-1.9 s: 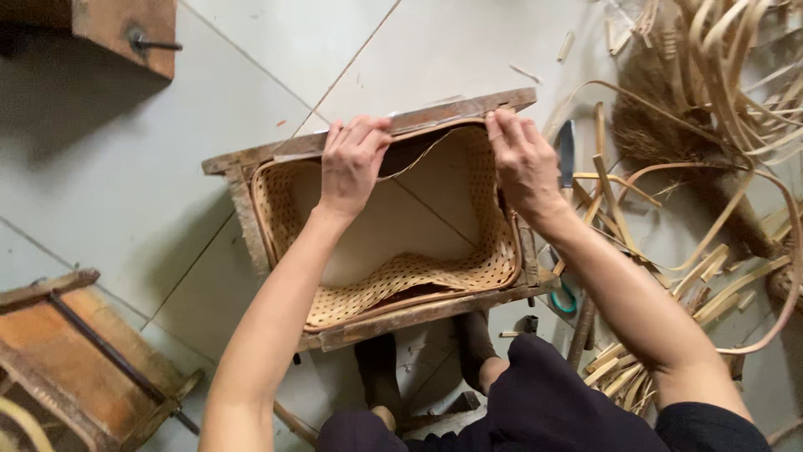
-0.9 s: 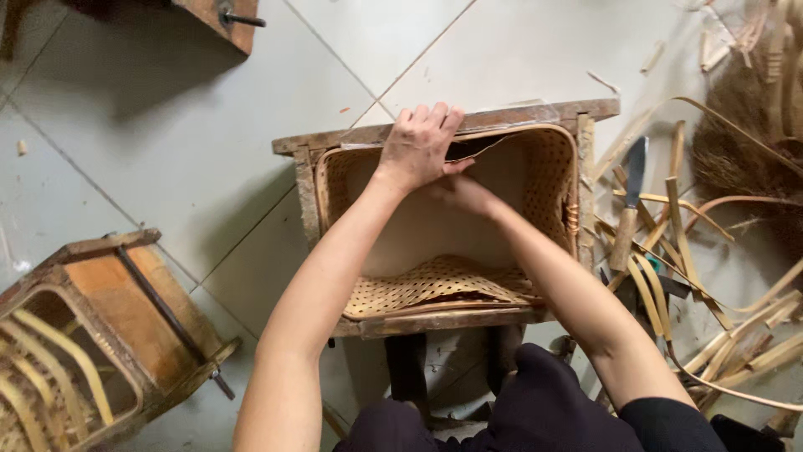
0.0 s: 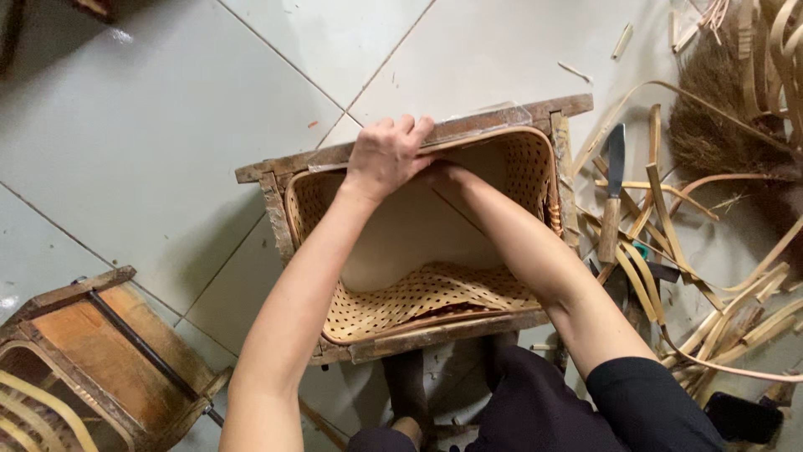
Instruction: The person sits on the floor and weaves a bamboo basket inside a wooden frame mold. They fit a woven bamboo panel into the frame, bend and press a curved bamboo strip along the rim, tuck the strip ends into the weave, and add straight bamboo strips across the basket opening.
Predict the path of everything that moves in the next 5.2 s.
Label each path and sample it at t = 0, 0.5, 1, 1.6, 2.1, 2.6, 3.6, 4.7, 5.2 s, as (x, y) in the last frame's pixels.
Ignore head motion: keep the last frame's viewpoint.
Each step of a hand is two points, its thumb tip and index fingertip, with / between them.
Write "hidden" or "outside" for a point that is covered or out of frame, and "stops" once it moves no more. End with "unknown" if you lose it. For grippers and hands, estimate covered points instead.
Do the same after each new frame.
woven bamboo panel: (422, 234) (416, 233) (419, 239) (419, 243) (421, 243) (422, 241) (422, 242) (432, 249) (432, 249)
thin bent bamboo strip loop: (684, 188) (684, 188) (684, 188) (684, 188) (684, 188) (684, 188) (684, 188) (674, 210) (751, 262)
left hand: (428, 160)/(423, 123) (443, 354)/(448, 298) (445, 334)/(441, 318) (451, 337)/(441, 313) (452, 347)/(443, 322) (443, 356)/(452, 321) (426, 160)/(405, 128) (422, 257)/(422, 230) (513, 343)/(532, 343)
right hand: (385, 164)/(374, 152) (430, 296)/(419, 289) (446, 291)/(444, 281) (455, 328)/(452, 313) (460, 331)/(456, 316) (477, 343)/(472, 331) (396, 170)/(392, 162) (631, 263)/(628, 251) (664, 357)/(663, 345)

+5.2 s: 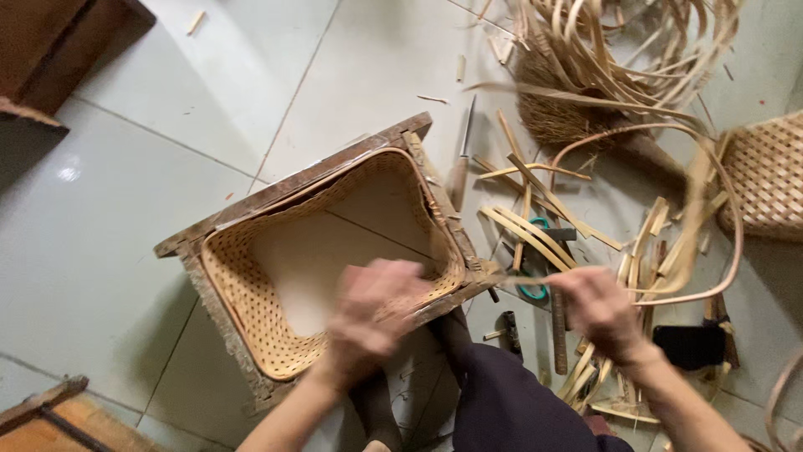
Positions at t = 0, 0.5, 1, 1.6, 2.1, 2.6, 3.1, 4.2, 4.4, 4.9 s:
thin bent bamboo strip loop: (590, 188) (380, 201) (355, 229) (350, 233) (353, 241) (347, 237) stops
left hand: (410, 301)/(417, 292) (345, 321)/(359, 296) (398, 285)/(402, 276) (376, 295)/(382, 287) (379, 285)/(379, 281) (319, 231)/(318, 212) (313, 214)/(316, 206) (311, 322)/(307, 311) (315, 318)/(313, 310) (314, 309)/(314, 304)
right hand: (560, 286)/(554, 276) (516, 87)/(500, 59) (379, 150)/(372, 149) (354, 151)/(351, 144) (399, 164)/(395, 167) (417, 176)/(395, 163) (442, 207)/(431, 185) (378, 289)/(385, 287) (375, 288)/(375, 286) (363, 262)/(356, 259)

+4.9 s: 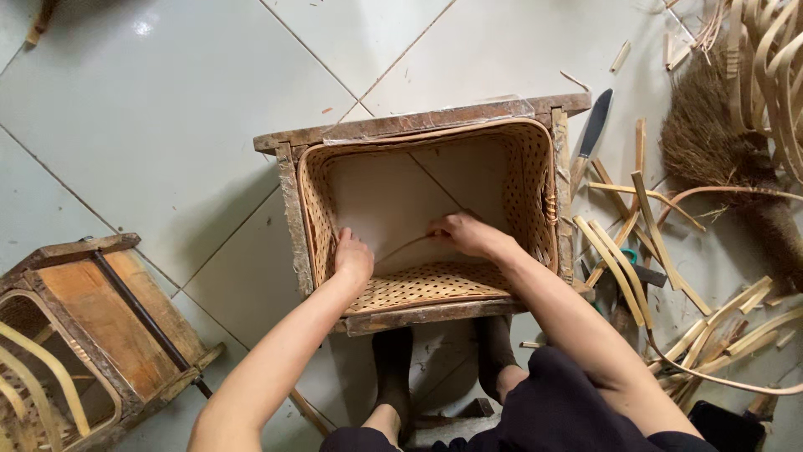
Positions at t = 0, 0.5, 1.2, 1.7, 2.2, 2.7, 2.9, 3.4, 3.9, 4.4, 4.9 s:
left hand: (359, 262)/(358, 257) (359, 271)/(357, 259) (342, 242)/(334, 235) (342, 237)/(331, 234) (344, 236)/(334, 235) (364, 206)/(360, 169) (376, 211)/(332, 174) (376, 205)/(336, 175) (396, 235)/(391, 205) (435, 311)/(440, 298) (427, 314)/(439, 301)
right hand: (430, 239)/(422, 233) (433, 237)/(427, 230) (408, 220)/(406, 217) (403, 131)/(391, 141) (418, 147)/(403, 157) (419, 137)/(405, 142) (428, 134)/(410, 139) (431, 149)/(413, 154) (421, 230)/(421, 227) (522, 260)/(506, 247) (579, 133)/(608, 96)

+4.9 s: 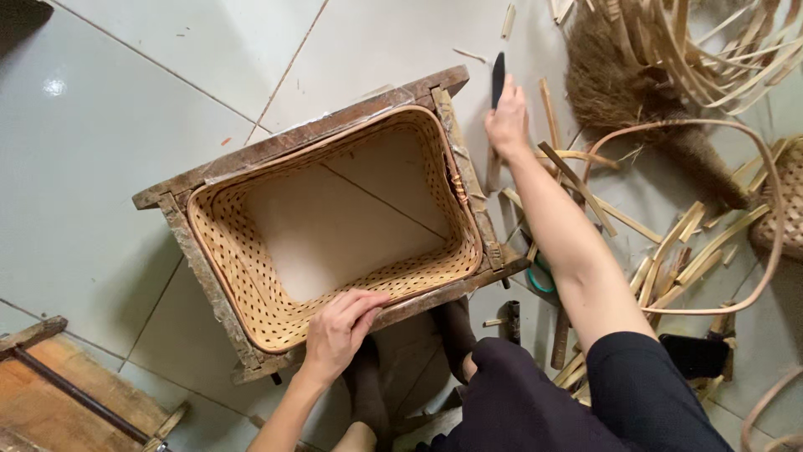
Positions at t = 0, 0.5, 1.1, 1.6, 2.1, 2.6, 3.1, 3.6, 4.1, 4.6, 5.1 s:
wooden-handled knife: (496, 122) (546, 230) (524, 276) (530, 276) (506, 320) (557, 267) (552, 270) (551, 271) (545, 168) (525, 162) (473, 60)
left hand: (373, 312)/(382, 297) (386, 306)/(391, 291) (386, 308)/(393, 291) (387, 308)/(392, 291) (399, 312)/(392, 292) (389, 307)/(392, 293) (388, 305)/(387, 294) (402, 323)/(389, 296) (332, 158)/(317, 126) (314, 152)/(309, 140) (318, 151)/(311, 147)
right hand: (487, 98)/(503, 56) (496, 213)/(485, 185) (446, 295)/(427, 276) (453, 288)/(436, 282) (460, 314)/(433, 275) (497, 243)/(505, 205) (487, 255)/(503, 226) (486, 259)/(502, 229) (500, 126)/(501, 121) (498, 114)/(490, 128) (404, 94)/(405, 90)

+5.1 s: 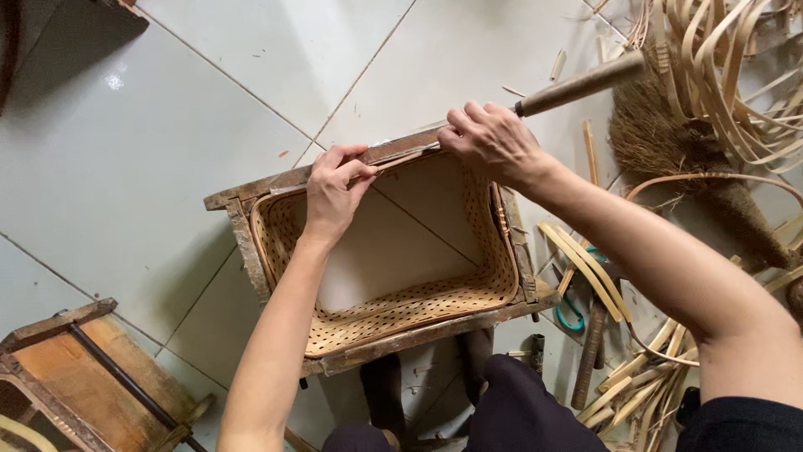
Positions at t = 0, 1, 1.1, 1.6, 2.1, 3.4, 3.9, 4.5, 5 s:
wooden-handled knife: (527, 107) (562, 147) (572, 152) (444, 161) (505, 211) (521, 297) (521, 297) (521, 297) hidden
rectangular bamboo rim hoop with binding: hidden hidden hidden hidden hidden outside outside outside (335, 162)
left hand: (372, 176)/(367, 172) (344, 177)/(321, 138) (263, 190)/(243, 166) (280, 219)/(254, 205) (289, 293)/(257, 264) unknown
right hand: (457, 131)/(458, 127) (538, 85)/(532, 104) (543, 93)/(540, 110) (373, 142)/(384, 141) (466, 142)/(463, 142) (703, 148)/(735, 129) outside (666, 93)/(657, 98) (484, 264)/(482, 250)

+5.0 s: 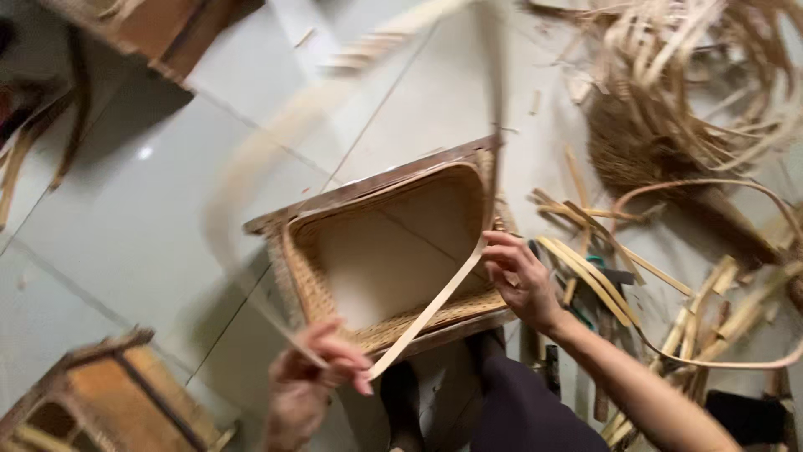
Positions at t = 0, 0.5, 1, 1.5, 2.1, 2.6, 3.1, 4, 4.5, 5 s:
rectangular bamboo rim hoop with binding: (358, 182) (314, 183) (378, 246) (381, 229) (444, 217) (419, 216) (413, 217) (397, 228) (397, 239) (397, 237)
left hand: (335, 361)/(336, 316) (291, 333)/(299, 300) (309, 302)/(321, 276) (309, 297)/(313, 270) (348, 328)/(347, 309) (354, 340)/(349, 329) (372, 360)/(352, 329) (367, 372)/(349, 345) stops
right hand: (490, 268)/(487, 255) (476, 242)/(478, 226) (461, 217)/(458, 186) (482, 204)/(453, 196) (481, 316)/(432, 303) (452, 315)/(418, 304) (438, 316)/(417, 304) (484, 163)/(497, 164) (488, 187)/(501, 182) (525, 305)/(508, 276)

